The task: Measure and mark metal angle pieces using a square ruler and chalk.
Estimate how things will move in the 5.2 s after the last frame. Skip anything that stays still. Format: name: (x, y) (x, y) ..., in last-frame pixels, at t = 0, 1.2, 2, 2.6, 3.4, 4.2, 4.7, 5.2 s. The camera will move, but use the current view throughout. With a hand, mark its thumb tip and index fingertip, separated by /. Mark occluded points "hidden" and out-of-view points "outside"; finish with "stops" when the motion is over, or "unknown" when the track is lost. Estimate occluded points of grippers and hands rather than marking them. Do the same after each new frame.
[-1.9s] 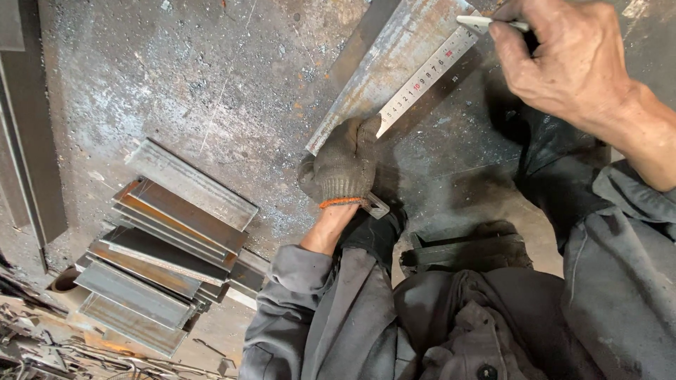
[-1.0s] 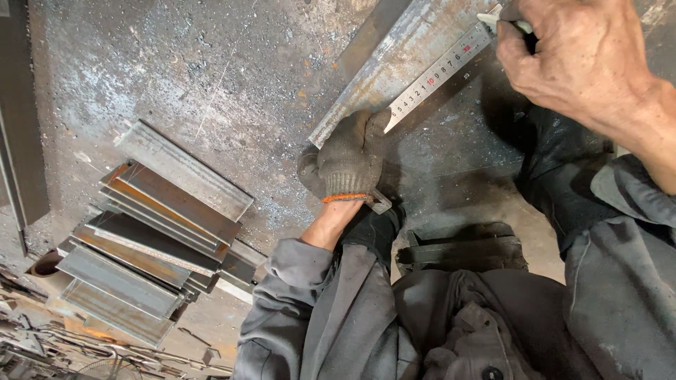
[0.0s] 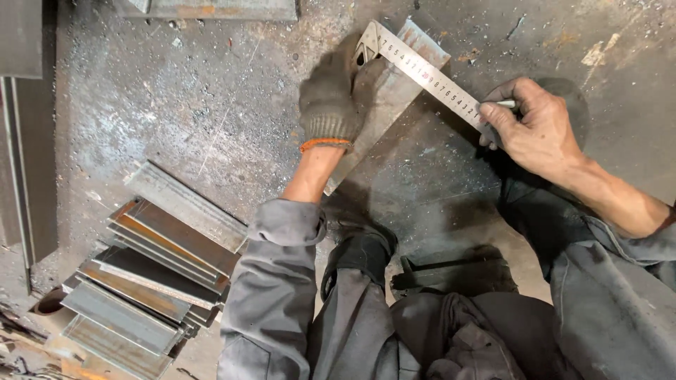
steel square ruler: (423, 74) (426, 74) (422, 82) (419, 92) (395, 87) (429, 79) (431, 75) (431, 74)
white chalk stick: (503, 104) (505, 106) (399, 36) (478, 104) (540, 101) hidden hidden hidden
left hand: (384, 62)/(355, 28) (380, 60)/(358, 26) (378, 59)/(361, 29) (357, 59)/(347, 31) (319, 105)/(311, 101) (372, 53)/(344, 62) stops
right hand: (486, 108)/(490, 102) (486, 111)/(490, 109) (415, 40)/(423, 37) (495, 110)/(489, 97) (570, 83)/(556, 76) (519, 114)/(520, 109) (523, 110)/(528, 101) (526, 107)/(529, 103)

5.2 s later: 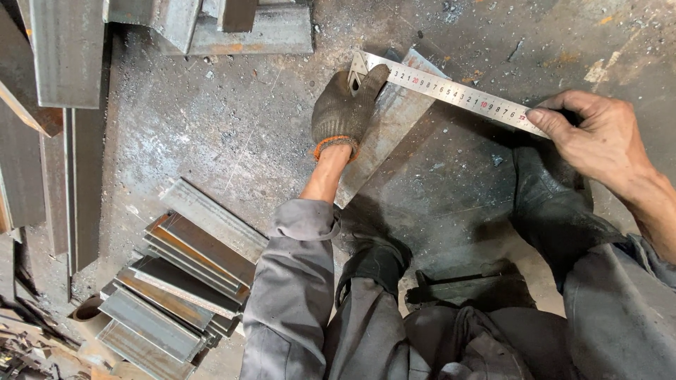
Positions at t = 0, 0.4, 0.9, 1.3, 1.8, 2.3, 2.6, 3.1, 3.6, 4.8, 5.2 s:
steel square ruler: (440, 90) (441, 89) (442, 87) (442, 88) (442, 91) (439, 91) (441, 91) (424, 84) (418, 82) (417, 196) (421, 186)
white chalk stick: hidden hidden (581, 107) (588, 104) (515, 77) (493, 63) (491, 26) (412, 61) (411, 65) (407, 103) (421, 74)
rust-streaked steel angle piece: (391, 125) (391, 125) (391, 125) (391, 125) (391, 125) (391, 125) (391, 125) (391, 125) (391, 125) (382, 95) (375, 91)
left hand: (385, 71)/(361, 85) (385, 72)/(361, 85) (385, 71)/(362, 85) (386, 71)/(364, 85) (387, 74)/(364, 87) (384, 73)/(362, 81) (385, 73)/(363, 86) (385, 72)/(361, 85) (385, 73)/(362, 87) (370, 174)/(357, 179) (370, 169)/(358, 170)
right hand: (535, 118)/(538, 114) (536, 119)/(539, 113) (547, 110)/(561, 96) (560, 109)/(579, 84) (525, 67)/(527, 60) (492, 80)/(519, 71) (503, 51)/(504, 41) (433, 64)/(439, 58) (441, 62)/(447, 63) (431, 119)/(418, 104) (439, 104)/(428, 91)

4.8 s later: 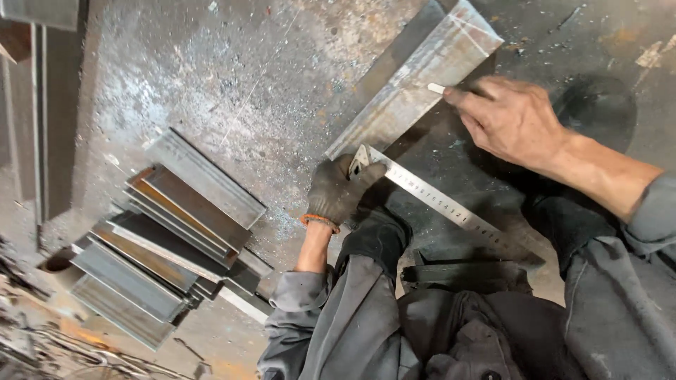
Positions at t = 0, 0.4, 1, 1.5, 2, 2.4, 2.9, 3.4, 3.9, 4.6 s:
white chalk stick: (437, 89) (461, 56) hidden hidden hidden (451, 57) (442, 79) (433, 100) (424, 121) (451, 104)
left hand: (386, 169)/(368, 168) (386, 164)/(370, 158) (389, 167)/(373, 161) (391, 173)/(375, 163) (390, 173)/(375, 154) stops
right hand: (462, 111)/(450, 92) (475, 95)/(466, 79) (470, 106)/(469, 103) (457, 104)/(468, 117) (445, 137)/(432, 128) (466, 103)/(467, 106) (458, 115)/(439, 86) (449, 135)/(431, 113) (455, 133)/(433, 106) (471, 110)/(454, 105)

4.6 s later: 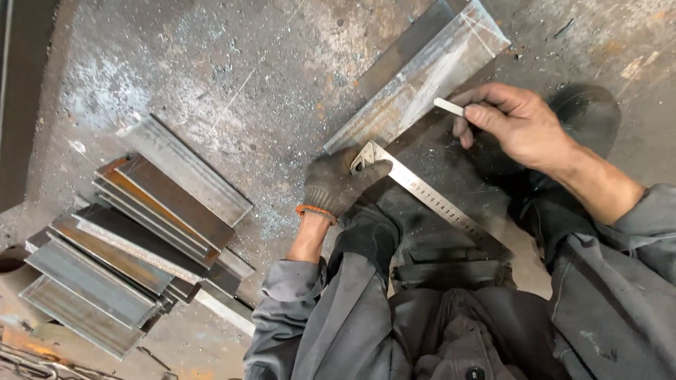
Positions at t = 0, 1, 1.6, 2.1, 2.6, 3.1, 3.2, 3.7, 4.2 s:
steel square ruler: (425, 192) (421, 194) (414, 198) (418, 210) (420, 203) (416, 206) (415, 210) (407, 208) (409, 208)
white chalk stick: (449, 107) (441, 82) (436, 75) (404, 109) (375, 141) (472, 64) (496, 45) hidden hidden
rust-streaked steel angle piece: (419, 80) (414, 80) (412, 90) (413, 85) (412, 86) (397, 100) (393, 102) (375, 103) (375, 107)
left hand: (390, 168)/(371, 155) (387, 169)/(368, 153) (390, 182)/(375, 149) (401, 194)/(373, 174) (393, 189)/(370, 170) (398, 198)/(363, 181) (396, 198)/(364, 179) (385, 191)/(350, 187) (383, 187)/(359, 180)
right hand: (468, 113)/(451, 108) (463, 102)/(452, 87) (465, 113)/(440, 84) (454, 111)/(445, 106) (416, 151)/(392, 132) (439, 133)/(418, 109) (514, 84)/(508, 59) outside outside

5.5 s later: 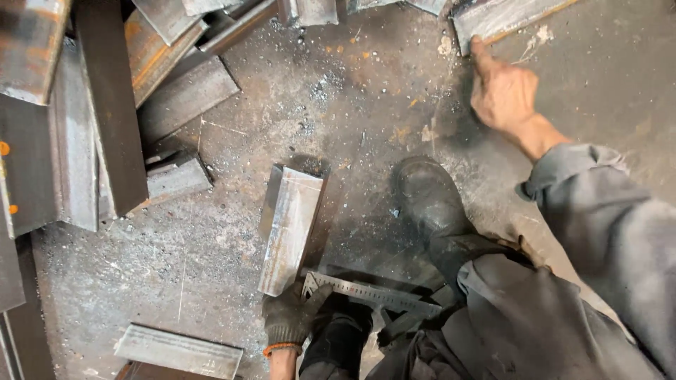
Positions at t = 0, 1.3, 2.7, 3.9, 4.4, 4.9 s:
steel square ruler: (362, 291) (369, 278) (357, 247) stops
white chalk stick: (476, 39) (381, 144) (413, 133) hidden hidden hidden
rust-streaked steel angle piece: (290, 232) (283, 235) (227, 277) outside stops
gray steel angle piece: hidden hidden hidden (68, 180) (233, 193) (235, 199)
left hand: (330, 288)/(311, 285) (338, 279)/(313, 261) (281, 303)/(238, 300) (132, 158)/(104, 160) (238, 261)/(244, 256) (223, 260)/(218, 254)
right hand: (488, 64)/(482, 36) (399, 143)/(384, 145) (424, 145)/(431, 156) (388, 183)/(393, 185) (391, 176)/(390, 178) (394, 180)/(395, 181)

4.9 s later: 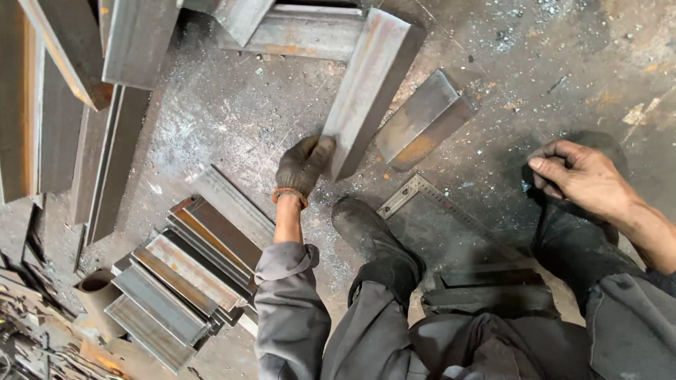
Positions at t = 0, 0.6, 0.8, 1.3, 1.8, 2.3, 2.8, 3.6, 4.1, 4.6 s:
white chalk stick: hidden hidden hidden hidden hidden hidden (519, 189) (524, 183) (526, 180) (565, 162)
gray steel angle piece: (372, 93) (376, 116) (396, 136) (434, 140) (446, 122) (436, 121) (433, 112) (431, 126) (425, 132) (433, 127)
left hand: (332, 140)/(322, 135) (335, 127)/(338, 134) (350, 140)/(364, 150) (397, 162)/(420, 161) (466, 171)/(479, 174) (481, 179)/(473, 192) (434, 150)/(424, 88) (431, 169)/(393, 125) (412, 188)/(365, 147) (392, 193)/(349, 165)
right hand: (534, 163)/(530, 166) (547, 160)/(549, 160) (550, 159)/(554, 162) (535, 152)/(537, 153) (549, 148)/(545, 149) (550, 156)/(541, 158) (499, 195)/(504, 183) (505, 187)/(507, 179) (508, 185)/(512, 173) (539, 173)/(550, 165)

